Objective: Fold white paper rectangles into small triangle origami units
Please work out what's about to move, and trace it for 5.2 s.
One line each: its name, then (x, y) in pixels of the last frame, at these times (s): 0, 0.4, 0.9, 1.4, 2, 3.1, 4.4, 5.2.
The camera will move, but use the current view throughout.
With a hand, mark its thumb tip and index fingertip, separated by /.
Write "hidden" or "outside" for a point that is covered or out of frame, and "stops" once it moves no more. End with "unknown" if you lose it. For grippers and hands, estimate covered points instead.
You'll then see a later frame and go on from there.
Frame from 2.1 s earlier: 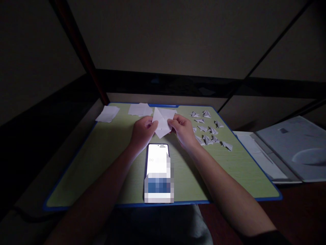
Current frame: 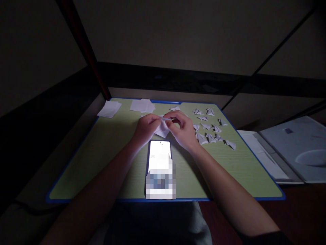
white paper being folded: (162, 128) (162, 125) (166, 124) (168, 125) (169, 125) (169, 116) (164, 114) (165, 114)
left hand: (161, 121)/(161, 122) (162, 114)/(162, 119) (165, 121)/(165, 114) (165, 122)/(165, 121) (166, 122)/(167, 125) (168, 123)/(167, 115) (156, 112)/(157, 121) (160, 115)/(159, 118)
right hand: (166, 121)/(163, 119) (166, 118)/(160, 121) (167, 115)/(168, 117) (168, 118)/(167, 118) (169, 116)/(168, 118) (171, 113)/(171, 115) (167, 118)/(169, 112) (168, 116)/(170, 113)

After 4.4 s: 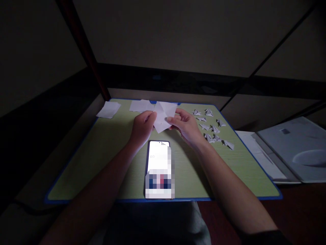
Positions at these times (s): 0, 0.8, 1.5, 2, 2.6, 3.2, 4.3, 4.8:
white paper being folded: (164, 116) (164, 116) (160, 117) (162, 117) (162, 119) (162, 122) (163, 127) (162, 129)
left hand: (156, 114)/(156, 122) (159, 116)/(158, 119) (158, 117)/(158, 118) (158, 119)/(155, 125) (159, 119)/(155, 126) (159, 120)/(155, 128) (161, 120)/(163, 124) (161, 121)/(163, 121)
right hand: (166, 119)/(168, 113) (167, 117)/(169, 115) (165, 121)/(162, 116) (167, 120)/(164, 119) (166, 122)/(163, 118) (167, 122)/(162, 119) (169, 118)/(161, 121) (161, 122)/(164, 122)

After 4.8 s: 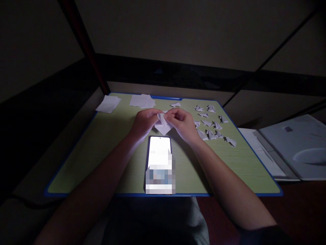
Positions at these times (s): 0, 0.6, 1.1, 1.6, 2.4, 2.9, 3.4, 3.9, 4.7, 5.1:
left hand: (162, 116)/(164, 116) (162, 118)/(163, 118) (162, 118)/(163, 119) (162, 116)/(163, 118) (163, 119)/(163, 121) (161, 116)/(163, 117) (164, 117)/(165, 119) (166, 119)/(164, 121) stops
right hand: (162, 116)/(165, 117) (164, 120)/(166, 119) (167, 119)/(166, 119) (164, 118)/(165, 122) (165, 118)/(169, 124) (165, 119)/(167, 125) (167, 118)/(171, 124) (166, 120)/(168, 122) (167, 121)/(168, 123) (167, 123)/(168, 123)

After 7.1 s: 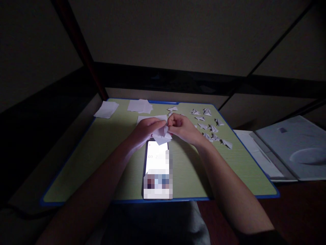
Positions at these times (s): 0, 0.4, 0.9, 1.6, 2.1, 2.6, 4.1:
white paper being folded: (162, 135) (164, 135) (164, 134) (164, 132) (164, 133) (167, 129) (160, 130)
left hand: (166, 124)/(163, 129) (167, 124)/(164, 128) (164, 129)/(165, 128) (164, 121)/(162, 126) (166, 124)/(166, 125) (165, 125)/(170, 121) (161, 123)/(161, 124)
right hand: (166, 131)/(170, 127) (166, 131)/(169, 126) (164, 127)/(166, 125) (165, 126)/(166, 123) (166, 126)/(166, 123) (168, 123)/(171, 119) (164, 128)/(158, 123)

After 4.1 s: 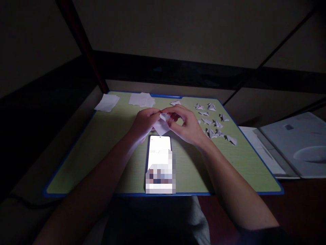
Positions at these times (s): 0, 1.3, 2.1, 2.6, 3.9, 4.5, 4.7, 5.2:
white paper being folded: (162, 124) (165, 121) (166, 120) (164, 119) (165, 117) (165, 119) (163, 119) (163, 122)
left hand: (164, 116)/(164, 118) (168, 114)/(166, 110) (173, 125)/(169, 110) (165, 110)/(165, 111) (169, 116)/(168, 107) (163, 115)/(161, 114) (161, 112)/(160, 113) (163, 112)/(163, 112)
right hand: (167, 122)/(161, 116) (170, 114)/(168, 114) (170, 113)/(170, 113) (168, 115)/(169, 114) (166, 117)/(167, 110) (168, 116)/(168, 111) (168, 117)/(166, 112) (168, 116)/(166, 114)

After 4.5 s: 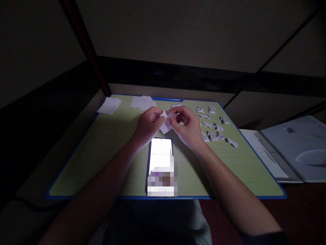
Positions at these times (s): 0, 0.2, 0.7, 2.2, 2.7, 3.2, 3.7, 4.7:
right hand: (169, 119)/(169, 115) (169, 120)/(168, 116) (170, 120)/(168, 117) (168, 118)/(167, 120) (169, 119)/(167, 120) (164, 124)/(159, 117) (165, 120)/(165, 120) (168, 121)/(165, 118)

